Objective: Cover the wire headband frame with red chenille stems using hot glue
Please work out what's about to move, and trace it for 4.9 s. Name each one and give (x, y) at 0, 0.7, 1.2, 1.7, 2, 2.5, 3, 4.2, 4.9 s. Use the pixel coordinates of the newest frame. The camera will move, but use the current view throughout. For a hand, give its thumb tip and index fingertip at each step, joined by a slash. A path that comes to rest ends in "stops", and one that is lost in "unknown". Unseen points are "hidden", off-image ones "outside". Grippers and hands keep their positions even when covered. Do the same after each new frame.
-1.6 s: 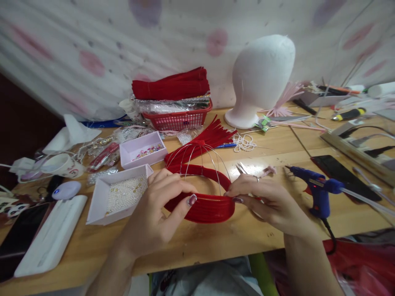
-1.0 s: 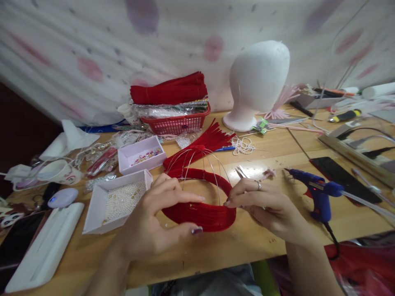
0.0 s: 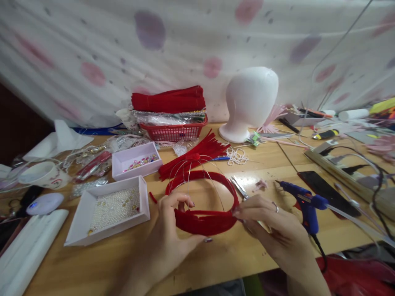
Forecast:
blue hot glue gun: (305, 202) (305, 202) (305, 202) (308, 200) (323, 204) (313, 246) (280, 255) (271, 252) (286, 240)
long red chenille stem: (215, 214) (217, 235) (152, 262) (185, 262) (207, 279) (205, 281) (204, 270) (205, 273) (212, 272)
left hand: (199, 228)/(187, 200) (177, 231)/(196, 227) (155, 236)/(174, 228) (174, 234)/(183, 239) (176, 234)/(182, 244) (182, 229)/(186, 240) (186, 228)/(193, 239) (185, 227)/(192, 240) (186, 226)/(191, 236)
right hand: (243, 214)/(235, 219) (230, 231)/(226, 231) (294, 219)/(309, 237) (293, 199)/(294, 203) (311, 206)/(298, 207) (294, 252)/(277, 258) (254, 254)/(254, 257) (247, 251)/(247, 250) (263, 240)/(260, 231)

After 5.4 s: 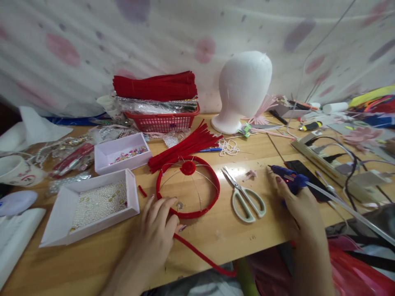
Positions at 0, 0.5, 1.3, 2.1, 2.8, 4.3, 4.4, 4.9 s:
long red chenille stem: (204, 258) (205, 263) (216, 237) (228, 212) (230, 213) stops
left hand: (172, 219)/(175, 226) (184, 252)/(191, 263) (200, 238)/(205, 241) (185, 218)/(188, 213) (192, 219)/(193, 210) (197, 217)/(201, 216) stops
right hand: (276, 179)/(282, 189) (210, 278)/(201, 257) (213, 233)/(212, 242) (216, 211)/(215, 218) (216, 210)/(216, 216) (219, 211)/(217, 215) stops

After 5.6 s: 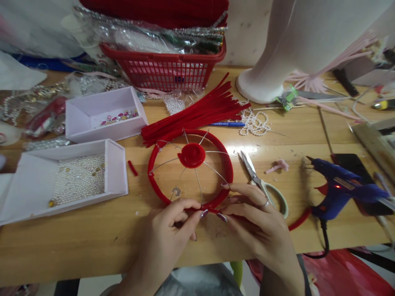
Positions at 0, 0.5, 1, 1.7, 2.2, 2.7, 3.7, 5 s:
red wire headband frame: (191, 169) (191, 169) (191, 170) (191, 170) (192, 171) (193, 174) (194, 175) (191, 181)
long red chenille stem: (246, 220) (247, 221) (246, 222) (247, 220) (248, 221) (265, 240) (289, 253) (292, 257)
left hand: (195, 211)/(200, 212) (196, 211)/(200, 211) (196, 211)/(201, 212) (197, 212)/(202, 214) (194, 212)/(199, 203) (195, 209)/(201, 211) outside/(10, 230) (164, 241)/(164, 231)
right hand: (227, 211)/(222, 215) (226, 212)/(223, 217) (226, 213)/(223, 216) (228, 204)/(221, 207) (227, 204)/(221, 207) (226, 209)/(222, 212) (224, 209)/(221, 213) (219, 216)/(213, 219)

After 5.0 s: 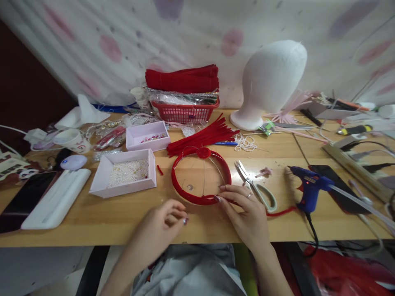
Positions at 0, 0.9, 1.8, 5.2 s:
red wire headband frame: (201, 176) (190, 173) (189, 173) (190, 161)
blue hot glue gun: (310, 184) (310, 184) (310, 184) (228, 177)
long red chenille stem: (268, 215) (220, 203) (219, 202) (212, 196)
left hand: (184, 213)/(183, 208) (195, 191)/(195, 187) (185, 181)/(186, 184) (210, 181)/(213, 193)
right hand: (221, 196)/(217, 198) (210, 195)/(199, 193) (208, 196)/(203, 200) (245, 204)/(239, 208)

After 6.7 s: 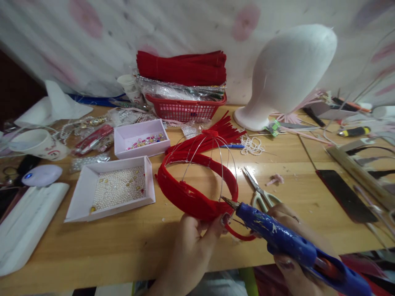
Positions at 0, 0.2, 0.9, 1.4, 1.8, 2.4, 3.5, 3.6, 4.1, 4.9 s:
blue hot glue gun: (285, 243) (284, 240) (284, 242) (321, 218) (334, 209) stops
long red chenille stem: (230, 229) (229, 229) (227, 231) (229, 235) (232, 236) (230, 224) (219, 214) (217, 213) (218, 212) (209, 209)
left hand: (232, 211)/(228, 210) (231, 210)/(224, 213) (229, 212)/(221, 214) (230, 215)/(221, 219) (232, 215)/(223, 219) (224, 219)/(218, 220) (208, 210)/(203, 216) (204, 208)/(201, 216) (207, 209)/(207, 213) (206, 208)/(206, 212)
right hand: (274, 253)/(262, 239) (271, 252)/(264, 241) (257, 241)/(257, 234) unknown

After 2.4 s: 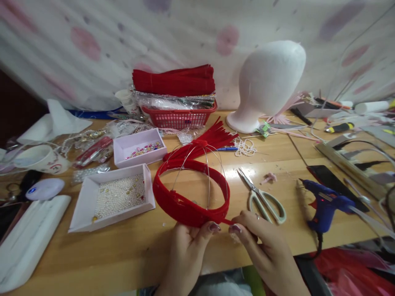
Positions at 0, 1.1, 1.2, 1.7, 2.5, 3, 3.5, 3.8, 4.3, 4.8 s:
red wire headband frame: (192, 187) (191, 184) (190, 184) (191, 184) (191, 184) (193, 181) (193, 183) (191, 192) (190, 199) (189, 204)
long red chenille stem: (226, 222) (215, 213) (213, 213) (214, 211) (205, 209) (211, 205) (206, 211) (209, 217) (211, 224) (212, 229)
left hand: (219, 217)/(216, 220) (203, 209)/(201, 216) (200, 208)/(199, 217) (203, 209)/(204, 214) (202, 208)/(204, 213) (185, 202)/(199, 209) (170, 191)/(174, 186) (177, 204)/(179, 200) (180, 208)/(182, 203) (182, 216)/(183, 209)
right hand: (234, 223)/(235, 240) (222, 209)/(232, 233) (221, 211)/(232, 235) (217, 221)/(216, 200) (228, 207)/(201, 201) (223, 197)/(221, 195) (215, 208)/(216, 205) (220, 210)/(219, 208) (221, 214)/(222, 214) (222, 218)/(223, 217)

